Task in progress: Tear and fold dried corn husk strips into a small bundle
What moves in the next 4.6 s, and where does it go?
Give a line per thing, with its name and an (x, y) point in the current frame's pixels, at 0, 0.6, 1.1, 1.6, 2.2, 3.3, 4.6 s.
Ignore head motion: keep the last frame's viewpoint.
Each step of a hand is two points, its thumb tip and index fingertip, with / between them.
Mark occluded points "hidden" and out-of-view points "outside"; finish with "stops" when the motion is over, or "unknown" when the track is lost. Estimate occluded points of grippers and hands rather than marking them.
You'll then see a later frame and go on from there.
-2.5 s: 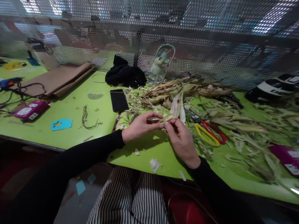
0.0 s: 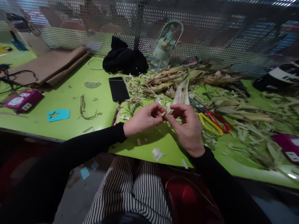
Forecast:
small bundle of corn husk strips: (166, 113) (167, 112) (166, 116) (165, 117) (164, 120) (166, 116) (165, 115)
left hand: (164, 119)/(164, 114) (165, 110)/(163, 113) (168, 112)/(164, 115) (167, 120)/(165, 115) (166, 118)/(163, 116) stops
right hand: (165, 114)/(167, 107) (168, 111)/(172, 109) (167, 115)/(166, 116) (167, 117)/(170, 120) (167, 121)/(169, 123) (168, 119)/(168, 121) (168, 117)/(166, 119)

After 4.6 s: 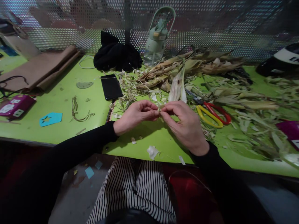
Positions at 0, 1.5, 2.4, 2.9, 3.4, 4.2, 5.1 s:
left hand: (162, 112)/(157, 110) (159, 113)/(157, 110) (160, 110)/(157, 110) (159, 111)/(154, 111) (163, 110)/(158, 110) (163, 111)/(158, 110) (160, 114)/(157, 104)
right hand: (162, 112)/(160, 114) (162, 111)/(161, 112) (161, 110)/(161, 109) (160, 111)/(161, 108) (156, 115)/(157, 106) (158, 111)/(160, 112) (154, 115)/(153, 105)

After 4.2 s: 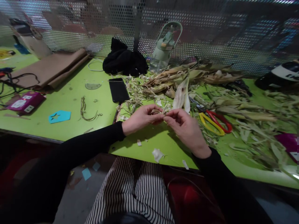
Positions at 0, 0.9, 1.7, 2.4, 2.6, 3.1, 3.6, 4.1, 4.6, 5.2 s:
left hand: (168, 116)/(164, 115) (165, 119)/(163, 109) (166, 123)/(168, 111) (167, 119)/(165, 116) (169, 122)/(165, 118) (157, 119)/(160, 119) (166, 121)/(166, 122) (168, 122)/(164, 127) (162, 110)/(166, 111) (164, 112)/(161, 113)
right hand: (163, 116)/(165, 116) (160, 120)/(158, 110) (165, 116)/(163, 115) (164, 117)/(168, 112) (165, 116)/(169, 116) (164, 118)/(169, 117) (164, 114)/(166, 114) (165, 115)/(167, 118) (180, 104)/(169, 107) (163, 114)/(169, 110)

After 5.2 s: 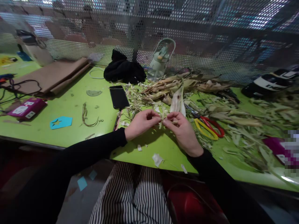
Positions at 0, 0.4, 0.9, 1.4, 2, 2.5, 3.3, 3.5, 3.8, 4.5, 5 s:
small bundle of corn husk strips: (162, 119) (162, 119) (164, 121) (165, 121) (166, 121) (164, 123) (165, 122) (167, 121) (170, 122) (171, 121) (164, 118)
left hand: (162, 119)/(159, 119) (161, 119)/(158, 119) (164, 117)/(162, 121) (165, 119)/(163, 120) (164, 121)/(159, 121) (163, 118)/(159, 123) (166, 119)/(158, 126) (164, 122)/(162, 123) (164, 122)/(160, 125) (164, 125)/(162, 125) (163, 120)/(163, 119)
right hand: (161, 120)/(167, 117) (159, 121)/(162, 119) (163, 120)/(163, 117) (164, 123)/(163, 117) (170, 117)/(167, 122) (166, 119)/(165, 124) (159, 127)/(162, 119) (161, 124)/(162, 118) (162, 124)/(164, 119) (161, 123)/(167, 119) (165, 121)/(166, 121)

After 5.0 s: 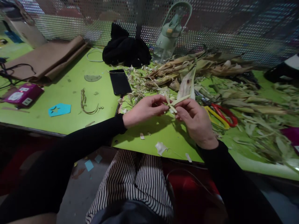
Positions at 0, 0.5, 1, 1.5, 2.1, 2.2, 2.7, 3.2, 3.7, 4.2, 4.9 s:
small bundle of corn husk strips: (171, 105) (171, 107) (171, 108) (169, 113) (168, 103) (166, 104) (166, 106) (169, 108) (169, 105) (169, 106) (167, 101)
left hand: (170, 107)/(170, 106) (173, 109)/(171, 109) (169, 107)/(172, 109) (169, 118)/(168, 119) (168, 104)/(168, 102) (168, 104)/(167, 103) (168, 106)/(166, 105) (171, 108)/(168, 108) (171, 109)/(169, 108) (169, 108)/(169, 108) (167, 100)/(164, 100)
right hand: (173, 108)/(174, 109) (169, 110)/(168, 118) (175, 104)/(173, 110) (171, 107)/(173, 114) (171, 106)/(169, 114) (164, 110)/(166, 114) (164, 111)/(166, 116) (164, 117)/(172, 126) (170, 106)/(171, 116) (168, 109)/(169, 119) (167, 99)/(168, 99)

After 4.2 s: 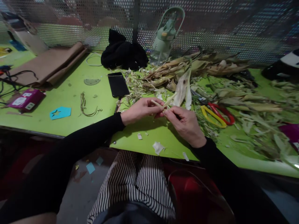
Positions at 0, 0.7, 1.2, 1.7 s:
small bundle of corn husk strips: (164, 106) (163, 101) (172, 91) (172, 98)
left hand: (165, 109)/(165, 109) (163, 101)/(160, 101) (177, 94)/(169, 90) (175, 100)/(173, 99)
right hand: (164, 109)/(165, 119) (162, 99)/(164, 100) (173, 88)/(175, 93) (174, 93)/(175, 98)

